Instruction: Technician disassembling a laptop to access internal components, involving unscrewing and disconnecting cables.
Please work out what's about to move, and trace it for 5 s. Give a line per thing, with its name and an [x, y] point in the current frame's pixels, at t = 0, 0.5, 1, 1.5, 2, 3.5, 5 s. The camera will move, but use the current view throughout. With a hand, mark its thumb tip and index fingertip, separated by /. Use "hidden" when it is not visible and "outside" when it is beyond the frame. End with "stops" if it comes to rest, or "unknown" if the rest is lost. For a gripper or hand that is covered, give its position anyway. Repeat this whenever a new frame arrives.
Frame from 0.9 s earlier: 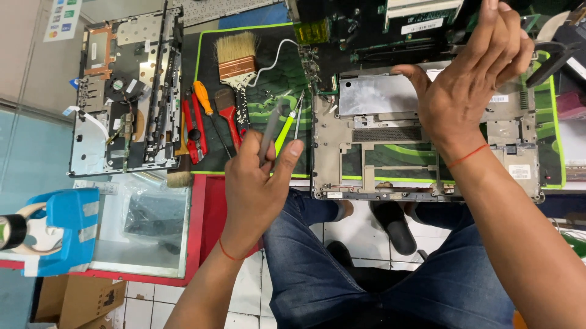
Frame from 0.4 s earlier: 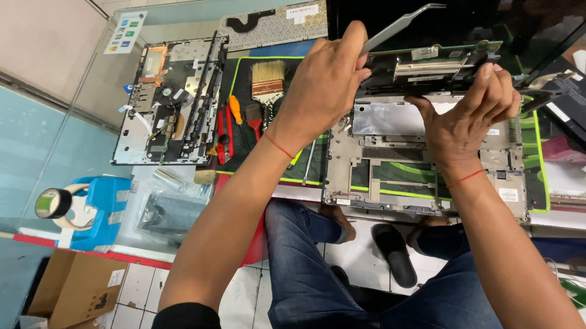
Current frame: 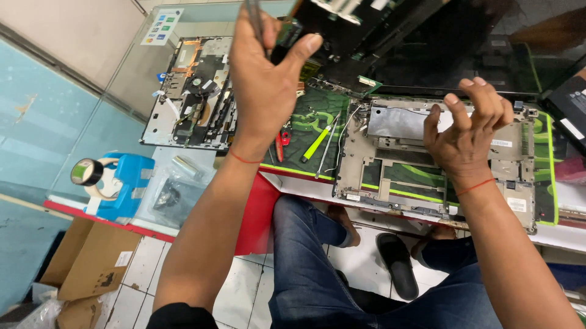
green and black laptop motherboard: [357, 32] [124, 166] [163, 125] [288, 42] [332, 47] [326, 76] [326, 76]
metal tweezers: [255, 18] [27, 204] [93, 141] [235, 18] [290, 30] [234, 169] [211, 188]
left hand: [316, 34]/[275, 41] [113, 197]/[66, 220] [147, 149]/[119, 156] [263, 52]/[251, 41] [310, 55]/[293, 47] [227, 179]/[230, 170] unknown
right hand: [445, 108]/[449, 95] [443, 103]/[445, 91] [415, 111]/[427, 104] [412, 115]/[421, 113] [409, 119]/[419, 114] [395, 124]/[416, 111] [402, 119]/[418, 103]

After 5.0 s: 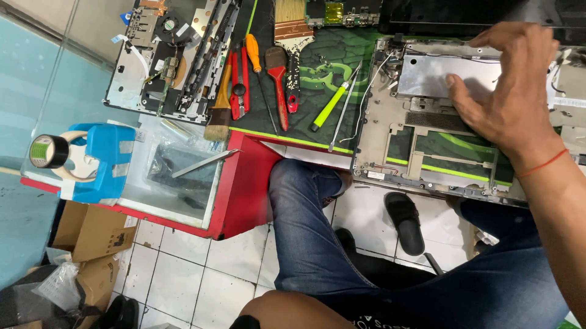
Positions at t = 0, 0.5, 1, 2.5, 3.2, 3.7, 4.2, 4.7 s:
thin white antenna cable: [362, 102] [362, 102] [470, 79] [462, 49] stops
right hand: [451, 71]/[478, 46] [393, 107]/[383, 68] [440, 58]/[411, 84] [451, 19]/[400, 63] [448, 25]/[403, 63] [449, 22]/[402, 63] [452, 20]/[403, 61] [455, 18]/[403, 61]

